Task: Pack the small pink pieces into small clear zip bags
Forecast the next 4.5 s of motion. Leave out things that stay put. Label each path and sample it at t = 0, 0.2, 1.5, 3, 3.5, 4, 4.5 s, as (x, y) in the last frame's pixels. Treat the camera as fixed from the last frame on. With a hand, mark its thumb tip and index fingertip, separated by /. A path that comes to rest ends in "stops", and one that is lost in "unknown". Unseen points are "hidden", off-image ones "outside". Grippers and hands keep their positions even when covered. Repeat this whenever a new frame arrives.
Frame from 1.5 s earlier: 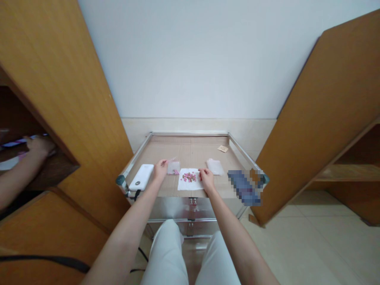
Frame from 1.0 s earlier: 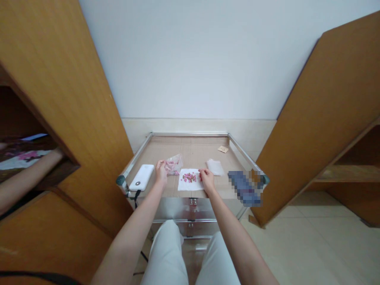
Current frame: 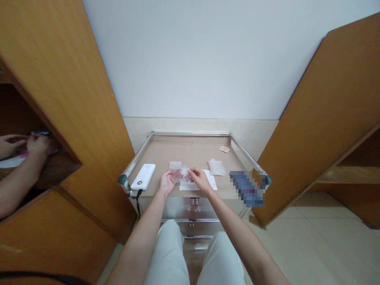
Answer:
left hand: (173, 172)/(174, 172) (171, 171)/(174, 171) (181, 172)/(183, 173) (184, 173)/(182, 177) (183, 173)/(182, 175) (181, 173)/(181, 174) (173, 168)/(176, 167)
right hand: (189, 171)/(188, 174) (187, 171)/(186, 174) (183, 173)/(182, 176) (190, 169)/(189, 169) (188, 171)/(185, 167) (187, 171)/(182, 169) (184, 165)/(185, 161)

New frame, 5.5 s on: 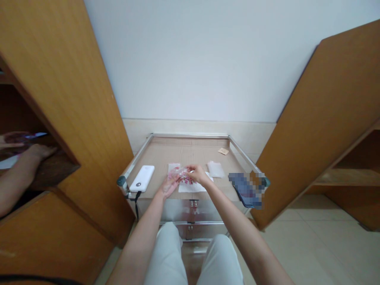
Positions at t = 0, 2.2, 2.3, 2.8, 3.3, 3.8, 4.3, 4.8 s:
small clear zip bag: (179, 174) (179, 173) (179, 173) (183, 174) (189, 174) (192, 174) stops
left hand: (180, 176)/(179, 168) (179, 176)/(178, 171) (179, 176)/(178, 171) (181, 176)/(180, 172) (188, 176)/(187, 170) (194, 175)/(193, 171) (197, 175)/(195, 170) (200, 177)/(196, 166)

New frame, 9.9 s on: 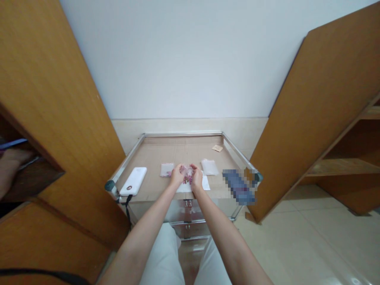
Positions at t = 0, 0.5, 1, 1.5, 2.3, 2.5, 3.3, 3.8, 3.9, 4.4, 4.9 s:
small clear zip bag: (186, 172) (179, 170) (173, 172) (173, 176) (176, 171) (178, 170) (180, 168) (180, 177) (180, 181) stops
left hand: (187, 169)/(186, 169) (182, 167)/(179, 169) (177, 168)/(176, 168) (176, 172)/(174, 171) (171, 170)/(173, 167) (173, 173)/(174, 168) (178, 175)/(175, 170) (168, 168)/(175, 171) (172, 170)/(176, 173) (176, 172)/(176, 174) (177, 172)/(176, 176)
right hand: (194, 169)/(191, 165) (184, 171)/(187, 174) (186, 172)/(187, 176) (187, 176)/(188, 177) (182, 165)/(183, 168) (185, 163)/(185, 166) (189, 162)/(187, 163) (187, 166)/(185, 169) (184, 169)/(183, 173) (186, 172)/(187, 176) (186, 174)/(187, 180)

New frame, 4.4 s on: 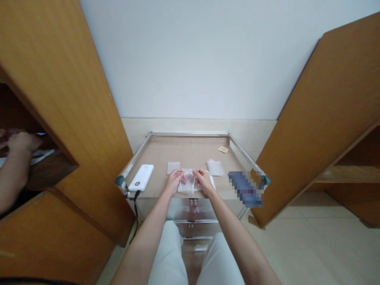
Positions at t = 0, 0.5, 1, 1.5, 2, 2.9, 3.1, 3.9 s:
small clear zip bag: (186, 181) (188, 180) (188, 180) (189, 186) (189, 187) (192, 172) (204, 168) (213, 166)
left hand: (185, 171)/(184, 173) (186, 171)/(184, 174) (186, 173)/(184, 175) (187, 174)/(188, 177) (189, 176)/(189, 180) (181, 169)/(185, 172) stops
right hand: (194, 171)/(195, 175) (194, 173)/(195, 179) (194, 174)/(195, 180) (193, 174)/(194, 180) (192, 177)/(192, 182) (198, 168)/(197, 170) (207, 160)/(207, 163) (220, 163)/(224, 159)

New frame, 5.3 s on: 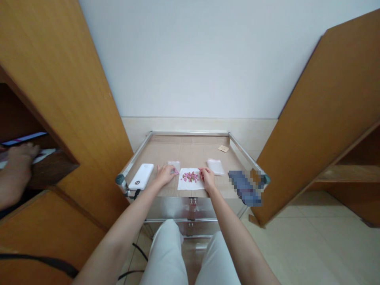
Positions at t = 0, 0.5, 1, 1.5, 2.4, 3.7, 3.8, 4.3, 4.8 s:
small clear zip bag: (173, 167) (174, 167) (171, 160) (174, 169) (176, 173) (177, 175) stops
left hand: (178, 173)/(177, 171) (176, 171)/(176, 172) (164, 157)/(163, 157) (170, 170)/(167, 164) (175, 177)/(176, 172) (181, 174)/(180, 177) stops
right hand: (201, 170)/(200, 169) (201, 170)/(200, 170) (201, 171)/(199, 170) (201, 170)/(199, 170) (183, 169)/(182, 170) (180, 173)/(181, 174) (179, 173)/(181, 173) (187, 168)/(186, 167) (185, 173)/(183, 175)

